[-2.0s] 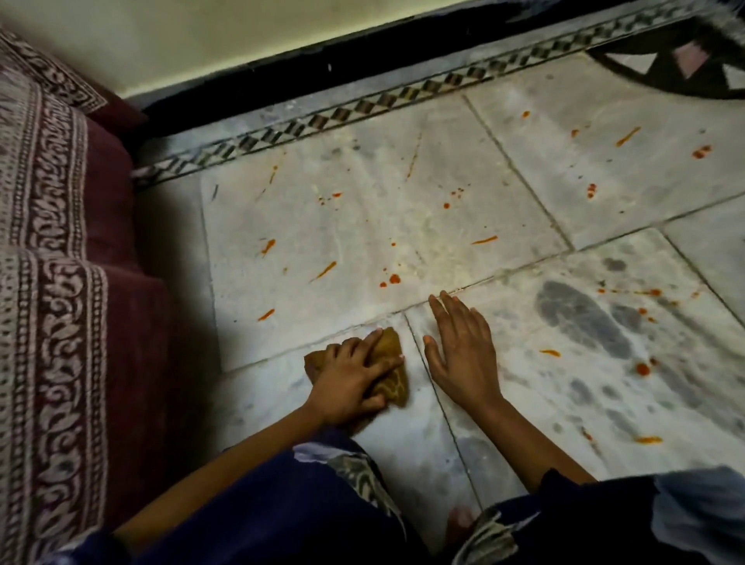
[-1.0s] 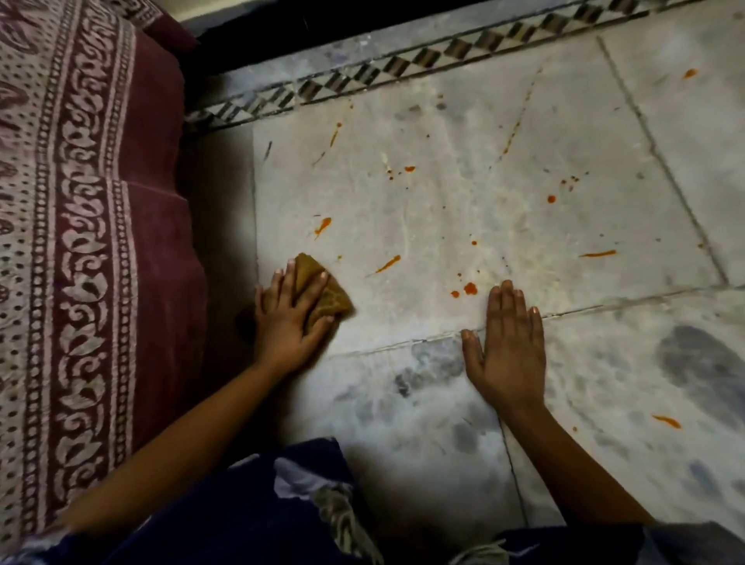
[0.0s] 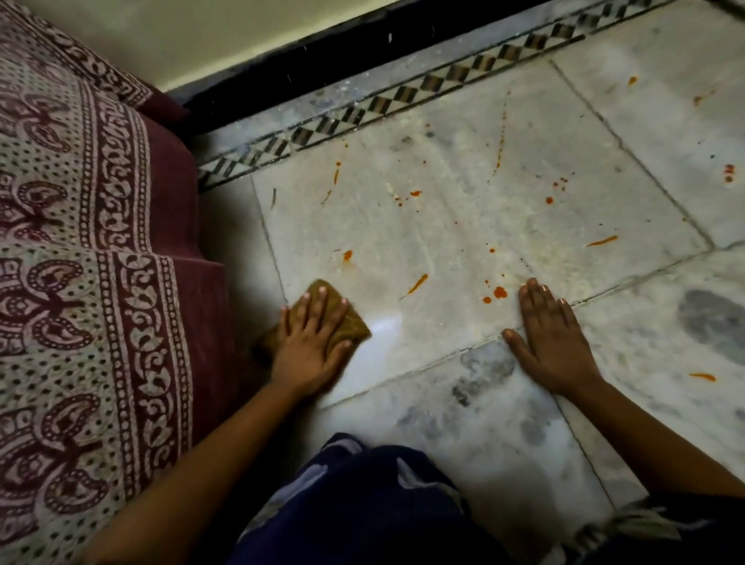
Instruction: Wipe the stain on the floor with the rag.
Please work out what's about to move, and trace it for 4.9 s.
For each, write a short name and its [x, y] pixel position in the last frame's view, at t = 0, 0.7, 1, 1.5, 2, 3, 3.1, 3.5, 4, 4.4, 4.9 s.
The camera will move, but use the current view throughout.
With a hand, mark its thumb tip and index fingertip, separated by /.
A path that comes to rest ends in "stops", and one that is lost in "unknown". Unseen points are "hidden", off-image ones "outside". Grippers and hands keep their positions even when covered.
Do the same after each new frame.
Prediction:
brown rag: [317, 326] [327, 263] [388, 302] [390, 302] [446, 292] [481, 299] [482, 287] [464, 279] [407, 257] [395, 192] [390, 204]
left hand: [349, 338]/[341, 295] [365, 251]/[355, 227] [433, 317]/[432, 283] [435, 314]/[438, 283] [495, 313]/[499, 279] [526, 318]/[529, 283] [526, 298]/[529, 263] [507, 299]/[510, 261] [449, 273]/[447, 237] [435, 190]/[420, 164] [427, 213]/[424, 181]
right hand: [506, 324]/[526, 288] [507, 318]/[524, 282] [509, 316]/[525, 283] [512, 315]/[534, 281] [522, 318]/[549, 275] [565, 313]/[583, 282] [566, 313]/[585, 282] [557, 307]/[573, 277] [492, 261]/[504, 227] [482, 259]/[495, 225] [483, 257]/[496, 227]

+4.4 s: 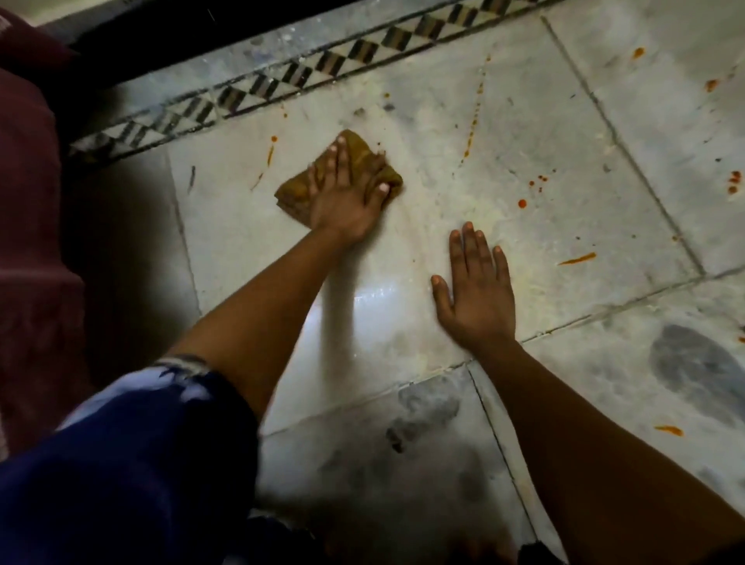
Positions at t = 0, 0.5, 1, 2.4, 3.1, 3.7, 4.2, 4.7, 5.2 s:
brown rag: [339, 183] [329, 200] [252, 228] [321, 122] [332, 139] [370, 108] [410, 141] [438, 107] [445, 80]
left hand: [387, 185]/[372, 148] [374, 215]/[373, 173] [294, 241]/[291, 202] [373, 141]/[362, 104] [372, 155]/[370, 116] [414, 119]/[411, 86] [455, 142]/[441, 111] [486, 108]/[474, 75] [491, 76]/[471, 44]
right hand: [437, 275]/[457, 233] [437, 274]/[457, 235] [370, 254]/[391, 212] [371, 255]/[392, 215] [452, 252]/[476, 212] [452, 254]/[475, 215] [534, 243]/[562, 207] [598, 246]/[662, 234] [598, 245]/[654, 230]

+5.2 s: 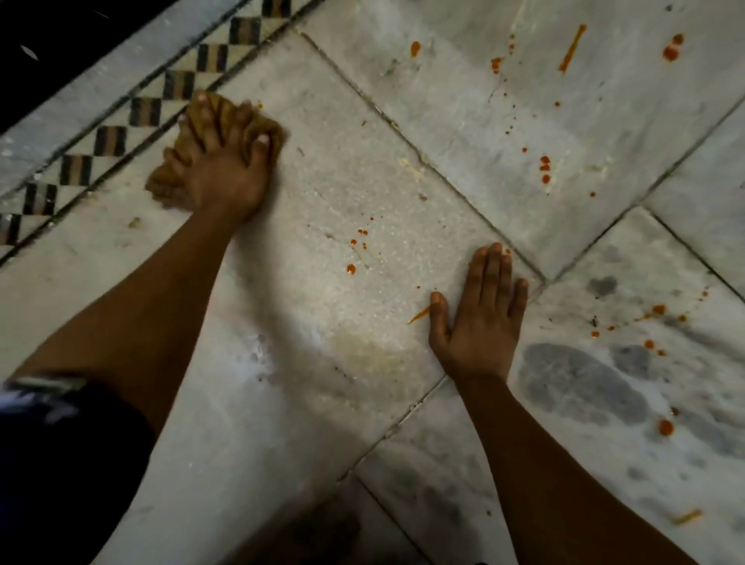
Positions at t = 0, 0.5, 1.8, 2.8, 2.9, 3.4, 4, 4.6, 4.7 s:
brown rag: [215, 154] [213, 139] [250, 156] [305, 277] [273, 249] [279, 256] [260, 228] [401, 266] [404, 314]
left hand: [263, 134]/[227, 99] [261, 121]/[225, 88] [293, 164]/[282, 124] [348, 282]/[341, 237] [315, 237]/[298, 198] [334, 253]/[320, 207] [307, 205]/[273, 171] [460, 284]/[458, 235] [453, 342]/[460, 292]
right hand: [440, 287]/[488, 249] [453, 288]/[491, 250] [460, 287]/[491, 253] [453, 289]/[486, 251] [452, 309]/[486, 263] [456, 332]/[497, 290] [460, 334]/[502, 290] [477, 353]/[515, 313] [477, 352]/[516, 312]

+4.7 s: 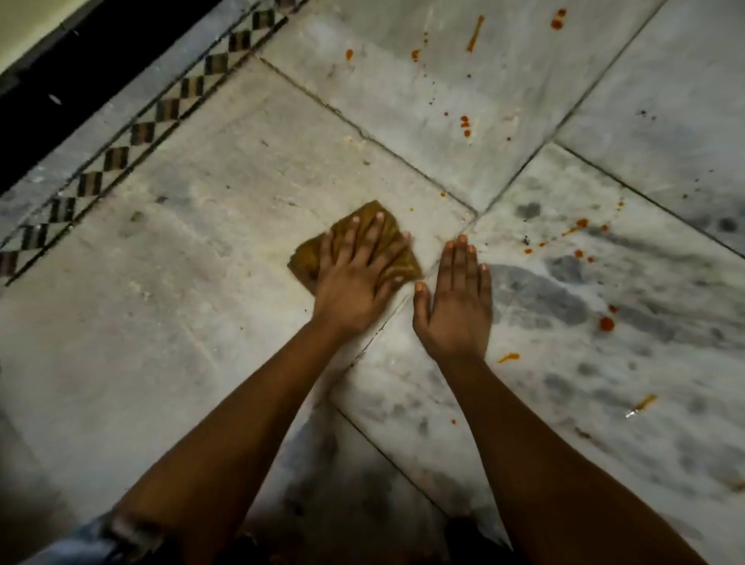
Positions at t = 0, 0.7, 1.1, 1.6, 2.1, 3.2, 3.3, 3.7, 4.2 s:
brown rag: [355, 254] [364, 169] [338, 197] [369, 239] [426, 166] [464, 107] [465, 131] [465, 127] [467, 145]
left hand: [401, 273]/[401, 230] [406, 179]/[406, 144] [380, 221]/[388, 176] [408, 248]/[419, 216] [464, 163]/[483, 117] [515, 106]/[514, 71] [510, 134]/[517, 97] [507, 132]/[510, 94] [511, 148]/[515, 110]
right hand: [424, 279]/[455, 243] [423, 280]/[464, 245] [423, 280]/[464, 245] [424, 279]/[460, 246] [555, 215]/[572, 151] [534, 146]/[563, 115] [533, 146]/[563, 115] [535, 143]/[565, 112] [540, 144]/[563, 118]

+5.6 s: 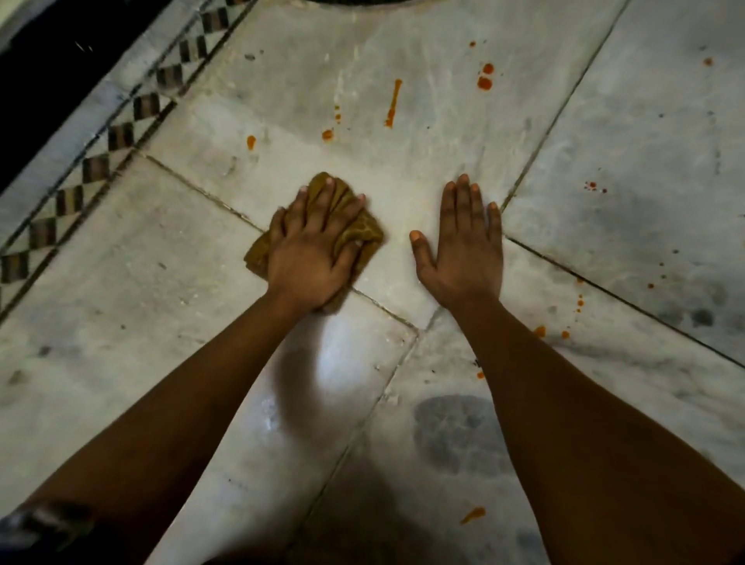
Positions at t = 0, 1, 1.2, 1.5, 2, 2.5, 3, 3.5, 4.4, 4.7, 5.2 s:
brown rag: [315, 240] [308, 147] [314, 117] [246, 159] [258, 148] [287, 127] [390, 120] [370, 130] [370, 130] [403, 29] [468, 70]
left hand: [354, 241]/[352, 194] [343, 133]/[331, 96] [354, 107]/[339, 70] [278, 136]/[257, 107] [289, 133]/[280, 102] [327, 131]/[332, 92] [435, 112]/[432, 75] [413, 130]/[414, 93] [411, 137]/[414, 88] [443, 10]/outside [517, 70]/[521, 34]
right hand: [416, 231]/[454, 182] [421, 229]/[456, 185] [420, 229]/[455, 185] [421, 228]/[456, 185] [421, 231]/[455, 186] [420, 230]/[454, 189] [420, 230]/[454, 188] [420, 232]/[452, 188] [481, 170]/[520, 129] [478, 172]/[518, 134] [479, 174]/[518, 136]

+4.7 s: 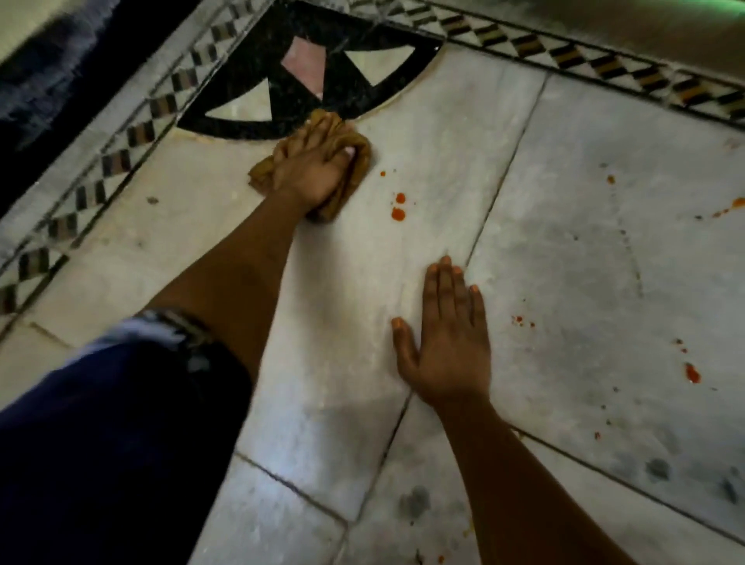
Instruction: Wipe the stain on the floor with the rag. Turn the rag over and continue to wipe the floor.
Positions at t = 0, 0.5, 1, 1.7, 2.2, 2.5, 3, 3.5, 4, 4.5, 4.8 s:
brown rag: [312, 163] [379, 203] [335, 180] [384, 142] [329, 191] [259, 285] [198, 355] [218, 399] outside outside outside
left hand: [348, 147]/[340, 119] [426, 205]/[427, 166] [377, 171]/[362, 139] [431, 139]/[413, 103] [375, 179]/[357, 143] [302, 276]/[290, 236] [254, 358]/[230, 294] [270, 414]/[264, 345] outside/[446, 546] outside unknown
right hand: [399, 316]/[436, 268] [401, 317]/[437, 270] [401, 316]/[438, 268] [400, 316]/[435, 269] [398, 319]/[435, 272] [397, 327]/[437, 269] [366, 424]/[412, 348] [365, 409]/[409, 349] outside outside outside

